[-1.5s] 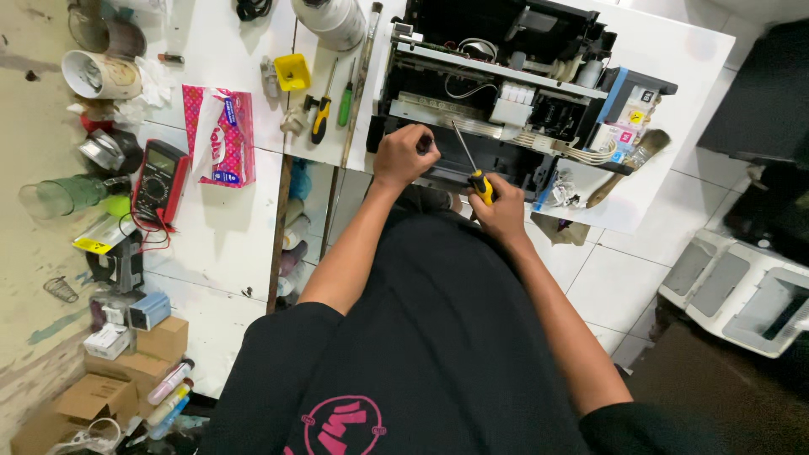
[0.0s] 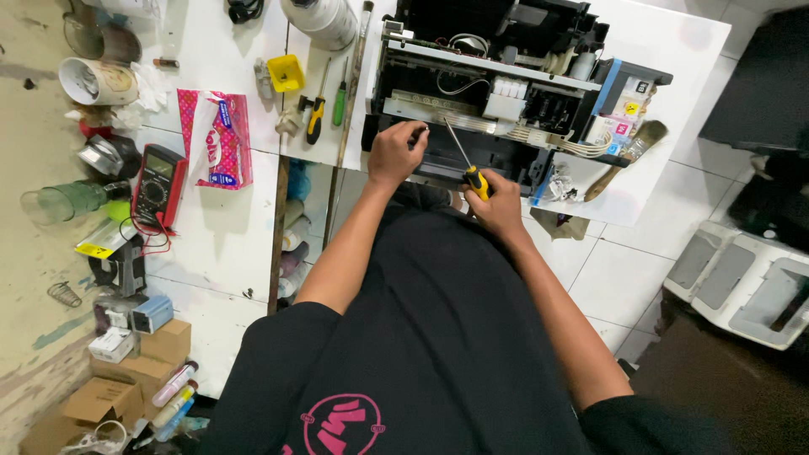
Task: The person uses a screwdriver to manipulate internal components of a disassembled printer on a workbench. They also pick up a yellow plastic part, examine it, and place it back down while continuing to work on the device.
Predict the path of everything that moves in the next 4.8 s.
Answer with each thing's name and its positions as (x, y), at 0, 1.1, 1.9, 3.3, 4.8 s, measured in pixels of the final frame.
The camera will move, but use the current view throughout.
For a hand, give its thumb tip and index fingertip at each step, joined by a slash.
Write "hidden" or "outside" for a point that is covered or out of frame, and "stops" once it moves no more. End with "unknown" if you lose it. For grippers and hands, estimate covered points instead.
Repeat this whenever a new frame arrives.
large yellow and black screwdriver: (471, 171) (471, 170) (516, 184) (521, 178) (569, 153)
small black plastic part: (415, 136) (416, 142) (445, 135) (458, 131) (440, 124)
tiny silver screw: (426, 125) hidden (468, 136) (472, 133) (545, 123)
left hand: (428, 132)/(426, 129) (427, 141)/(425, 139) (465, 136)/(467, 132) (468, 132)/(471, 129) (448, 130)/(451, 117)
right hand: (462, 189)/(469, 177) (463, 192)/(469, 178) (515, 195)/(515, 177) (520, 189)/(521, 170) (567, 161)/(572, 146)

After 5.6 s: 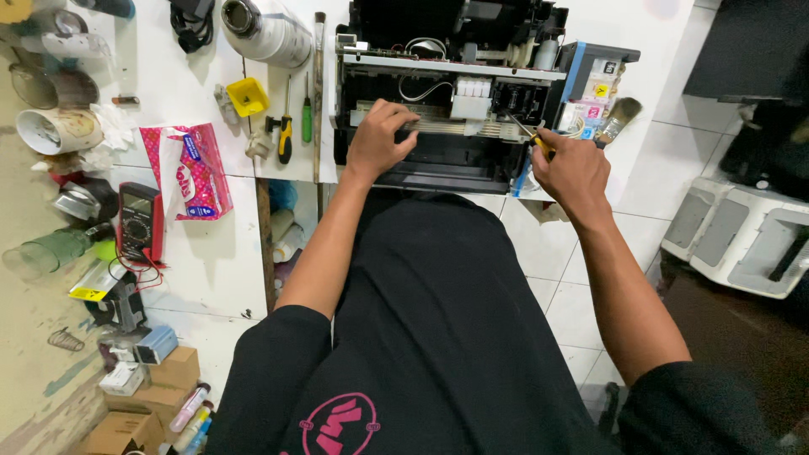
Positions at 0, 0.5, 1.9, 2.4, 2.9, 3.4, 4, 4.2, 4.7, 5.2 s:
large yellow and black screwdriver: (537, 140) (537, 137) (533, 132) (530, 125) (522, 107) (512, 96) (515, 96) (517, 96) hidden hidden
left hand: (417, 132)/(416, 121) (417, 132)/(416, 120) (417, 134)/(416, 122) (416, 133)/(417, 122) (418, 130)/(419, 117) (464, 114)/(457, 92) (503, 107)/(515, 105) (516, 104)/(523, 100) (422, 91)/(420, 82) (402, 124)/(402, 117)
right hand: (538, 150)/(540, 133) (535, 145)/(536, 129) (532, 143)/(530, 126) (529, 132)/(533, 123) (558, 110)/(548, 125) (519, 93)/(534, 120) (511, 93)/(538, 69) (518, 97)/(540, 95) (540, 86)/(554, 103) (536, 100)/(543, 110)

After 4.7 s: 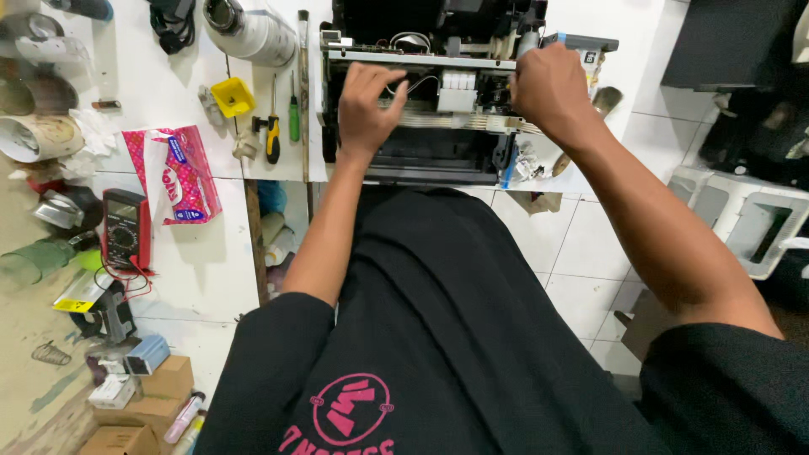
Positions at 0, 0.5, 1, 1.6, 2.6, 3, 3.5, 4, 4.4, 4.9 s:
large yellow and black screwdriver: hidden hidden hidden hidden hidden (514, 100) (526, 88) (520, 88) (516, 88) (512, 101)
left hand: (405, 82)/(404, 72) (388, 117)/(387, 109) (403, 133)/(393, 99) (392, 132)/(393, 106) (398, 129)/(394, 104) (401, 128)/(394, 105) stops
right hand: (523, 74)/(537, 90) (520, 89)/(527, 97) (526, 96)/(522, 107) (505, 80)/(530, 92) (503, 93)/(526, 104) (526, 100)/(540, 106) (526, 100)/(528, 87) (526, 95)/(516, 87) (534, 85)/(510, 90) (507, 101)/(537, 108)

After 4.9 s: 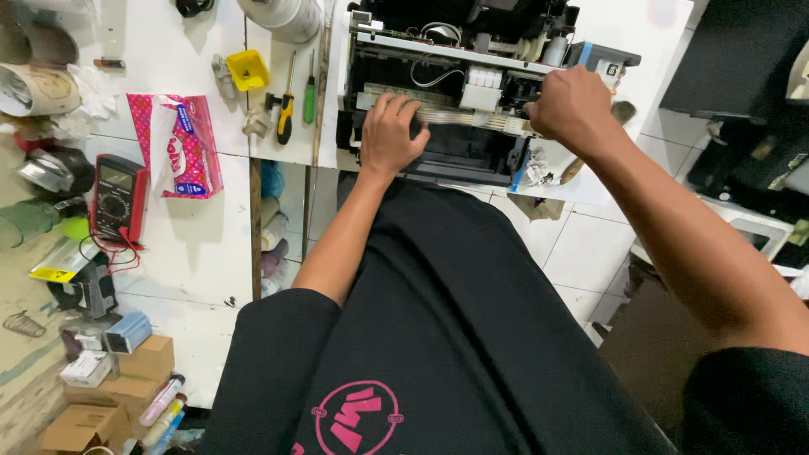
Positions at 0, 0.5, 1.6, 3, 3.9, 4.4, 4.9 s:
large yellow and black screwdriver: (533, 107) (542, 103) (546, 118) (545, 119) (542, 100) (547, 103) (547, 106)
right hand: (528, 107)/(558, 116) (543, 107)/(568, 122) (549, 124)/(554, 116) (548, 127)/(552, 116) (572, 117)/(566, 127) (561, 115)/(560, 119) (552, 117)/(552, 103)

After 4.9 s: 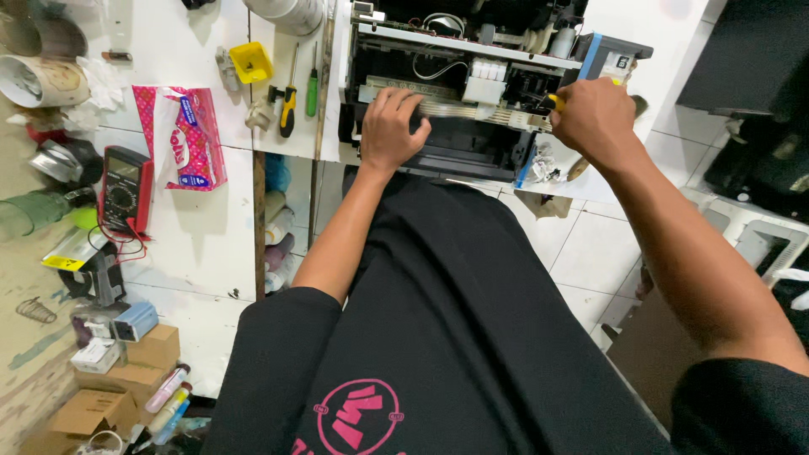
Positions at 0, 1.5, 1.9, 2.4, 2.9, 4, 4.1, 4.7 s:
large yellow and black screwdriver: (554, 99) (555, 103) (557, 103) (555, 103) (560, 103) (419, 129) stops
left hand: (423, 115)/(421, 96) (423, 116)/(420, 97) (423, 117)/(420, 97) (422, 115)/(419, 97) (423, 117)/(420, 94) (434, 126)/(438, 131) (435, 127)/(440, 133) (438, 132)/(442, 136)
right hand: (559, 110)/(559, 96) (558, 116)/(565, 99) (559, 115)/(566, 99) (557, 114)/(565, 98) (563, 117)/(571, 100) (505, 103)/(513, 95) stops

